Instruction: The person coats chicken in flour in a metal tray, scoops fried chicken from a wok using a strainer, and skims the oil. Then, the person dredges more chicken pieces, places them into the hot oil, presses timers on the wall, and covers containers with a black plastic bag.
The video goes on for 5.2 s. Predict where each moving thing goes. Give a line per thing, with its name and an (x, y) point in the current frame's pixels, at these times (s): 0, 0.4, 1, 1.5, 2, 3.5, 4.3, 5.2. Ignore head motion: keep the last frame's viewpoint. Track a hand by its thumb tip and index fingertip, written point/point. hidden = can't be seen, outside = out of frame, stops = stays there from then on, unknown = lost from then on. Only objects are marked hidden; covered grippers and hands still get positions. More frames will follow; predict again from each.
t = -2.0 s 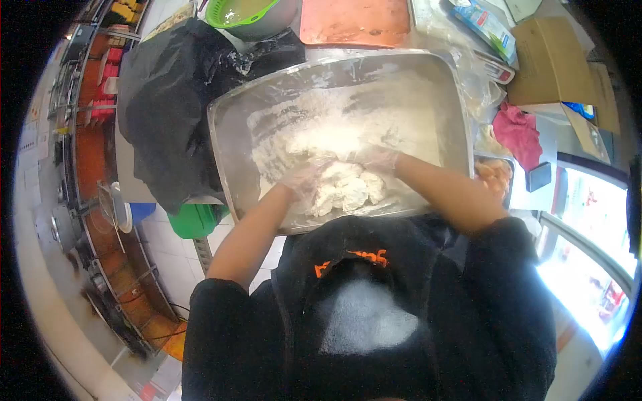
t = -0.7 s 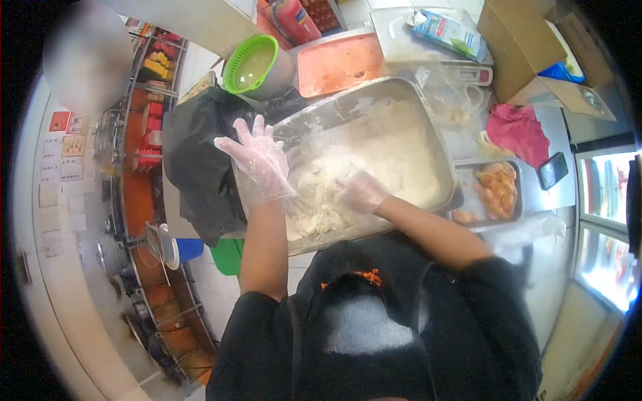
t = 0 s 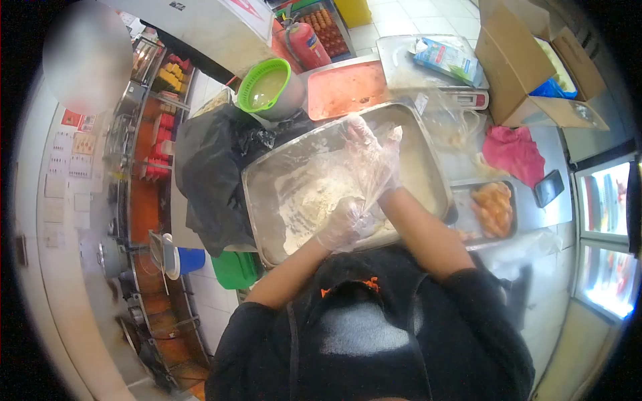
large long-handled wire strainer: (159, 253) (159, 253) (159, 253) (159, 253) (159, 253) (152, 246) (112, 251) (95, 306)
left hand: (372, 213)/(372, 212) (353, 188)/(355, 174) (359, 144)/(354, 127) (258, 158)/(269, 143) (162, 328)/(165, 314) (174, 382)/(180, 379) (154, 349)/(157, 348) (153, 346)/(154, 346)
right hand: (391, 128)/(354, 122) (363, 148)/(362, 141) (350, 151)/(336, 148) (310, 221)/(308, 207) (185, 242)/(181, 229) (165, 285)/(168, 286) (138, 304)/(138, 299) (127, 343)/(125, 339)

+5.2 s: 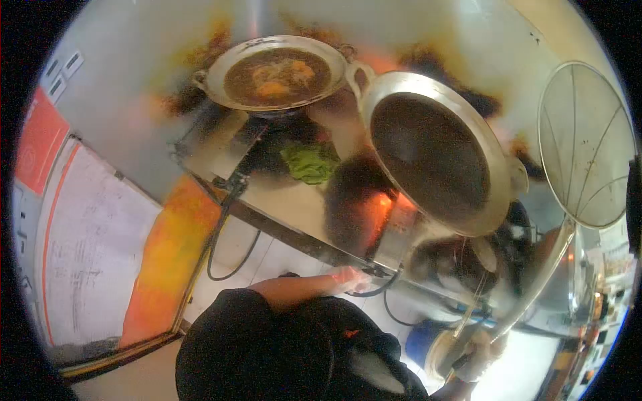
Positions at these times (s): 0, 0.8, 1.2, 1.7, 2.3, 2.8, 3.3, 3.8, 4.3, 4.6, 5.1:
large long-handled wire strainer: (586, 145) (324, 32) (293, 72) (260, 67) (257, 45) (258, 66) (337, 145) (322, 111) (271, 63) (269, 49) (303, 26)
fried chicken pieces: (280, 78) (280, 78) (280, 78) (259, 73) (260, 48) (250, 63) (282, 81) (277, 74) (263, 63) (266, 52) (294, 26)
gas burner valve knob: (365, 275) hidden hidden hidden hidden hidden (380, 274) stops
left hand: (365, 283)/(362, 287) (215, 193)/(212, 189) (225, 195)/(221, 198) (220, 195)/(215, 197) (222, 191)/(218, 192) (222, 193)/(219, 188) (218, 198)/(212, 195) (220, 193)/(213, 191) (184, 224)/(180, 225) (188, 235)/(186, 239) (190, 231)/(186, 233)
right hand: (482, 336)/(498, 314) (351, 82)/(353, 53) (299, 115)/(310, 95) (238, 138)/(252, 120) (238, 174)/(256, 142) (251, 209)/(264, 177) (260, 229)/(269, 225) (263, 218)/(277, 191) (243, 217)/(260, 189) (242, 196)/(259, 165) (271, 171)/(289, 140)

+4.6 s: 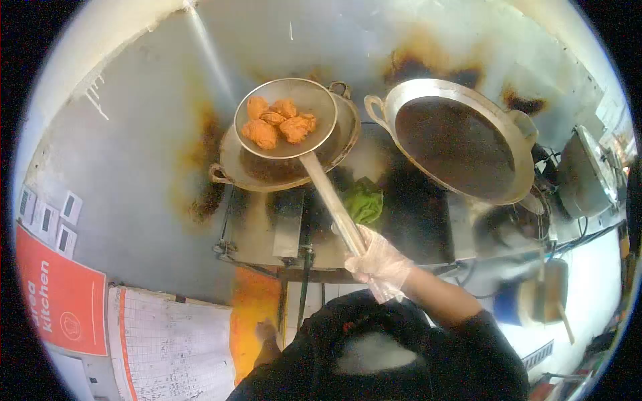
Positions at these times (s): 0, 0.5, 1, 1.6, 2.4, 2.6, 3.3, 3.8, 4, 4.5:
large long-handled wire strainer: (286, 118) (313, 85) (608, 189) (577, 294) (557, 289) stops
fried chicken pieces: (277, 122) (307, 88) (606, 189) (578, 291) (555, 287) stops
small fine-mesh skimmer: (533, 204) (533, 204) (533, 204) (533, 204) (533, 204) (532, 200) (572, 180) (503, 121) (488, 146) (448, 144)
left hand: (268, 318)/(266, 323) (267, 314)/(264, 318) (291, 306)/(287, 308) (401, 295)/(396, 295) (344, 328)/(340, 326) (345, 320)/(343, 317) (325, 329)/(325, 326) (329, 326)/(327, 324) (329, 331)/(327, 332) (330, 323)/(330, 321)
right hand: (351, 268)/(344, 233) (421, 242)/(393, 205) (594, 299)/(593, 281) (561, 312)/(560, 312) (550, 261)/(557, 249) (551, 261)/(556, 247) (563, 261)/(568, 250) (536, 160)/(536, 152) (528, 179)/(521, 171) (499, 187)/(493, 178)

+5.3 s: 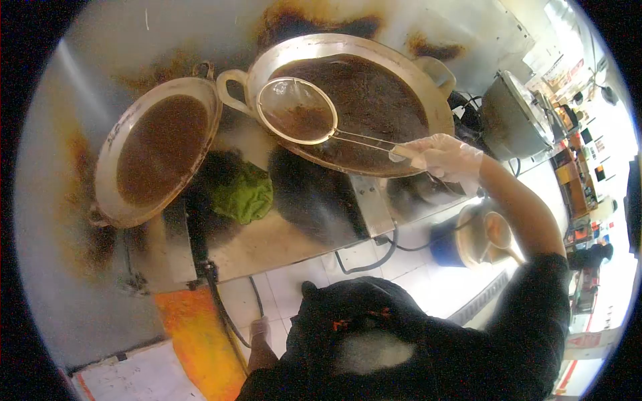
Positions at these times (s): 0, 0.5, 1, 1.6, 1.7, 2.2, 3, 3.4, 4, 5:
small fine-mesh skimmer: (297, 110) (305, 86) (382, 91) (393, 91) (395, 91) (403, 92) (463, 150) (476, 150) (378, 61) (305, 121)
left hand: (264, 319)/(265, 321) (299, 287)/(301, 281) (376, 256)/(373, 259) (379, 239)/(388, 241) (379, 239)/(388, 241) (366, 252)/(379, 255) (273, 317)/(273, 319) (278, 309)/(278, 311) (281, 319)/(281, 321) (280, 327)/(280, 329)
right hand: (416, 165)/(399, 159) (427, 171)/(405, 161) (439, 181)/(437, 168) (459, 180)/(458, 167) (458, 184)/(458, 165) (466, 191)/(460, 169) (501, 221)/(503, 202) (509, 223)/(511, 205) (451, 96)/(445, 91) (430, 148)/(414, 138)

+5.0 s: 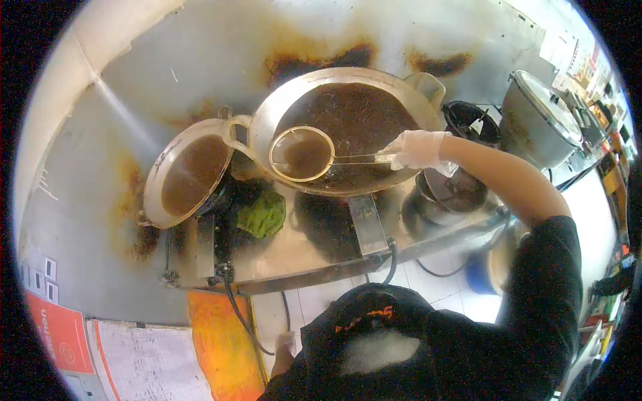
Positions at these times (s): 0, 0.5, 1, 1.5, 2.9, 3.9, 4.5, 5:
small fine-mesh skimmer: (302, 153) (292, 130) (394, 99) (461, 161) hidden (316, 158) (348, 155) (372, 150)
left hand: (291, 334)/(291, 336) (291, 335)/(292, 337) (291, 335)/(291, 338) (293, 324)/(292, 325) (297, 337)/(296, 339) (293, 331)/(292, 333) (293, 322)/(293, 324) (294, 320)/(294, 321)
right hand: (394, 166)/(381, 159) (406, 157)/(387, 145) (478, 168)/(468, 155) (508, 229)/(507, 207) (443, 139)/(431, 138) (422, 182)/(402, 171) (449, 190)/(436, 174) (470, 194)/(456, 178)

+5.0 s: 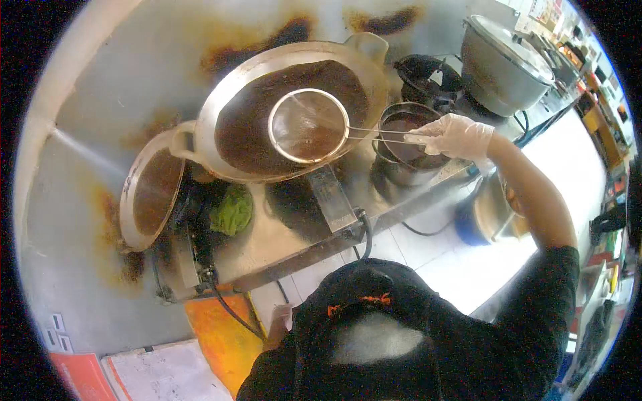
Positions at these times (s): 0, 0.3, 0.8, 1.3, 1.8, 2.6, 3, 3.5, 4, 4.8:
small fine-mesh skimmer: (309, 125) (374, 87) (426, 114) (318, 41) (309, 76) (219, 124) (190, 116) (169, 87) (315, 53) (427, 121)
left hand: (290, 308)/(290, 308) (289, 303)/(290, 302) (290, 303)/(291, 300) (292, 314)/(293, 313) (295, 324)/(296, 323) (290, 321)/(290, 319) (286, 320)/(283, 316) (291, 321)/(292, 320) (289, 314)/(288, 314) (295, 299)/(293, 303)
right hand: (427, 150)/(410, 135) (470, 158)/(458, 139) (487, 186)/(484, 162) (390, 75)/(384, 60) (329, 115)/(327, 113) (291, 128)/(282, 129) (274, 130)/(267, 131) (276, 123)/(261, 120) (420, 141)/(409, 120) (488, 198)/(482, 174)

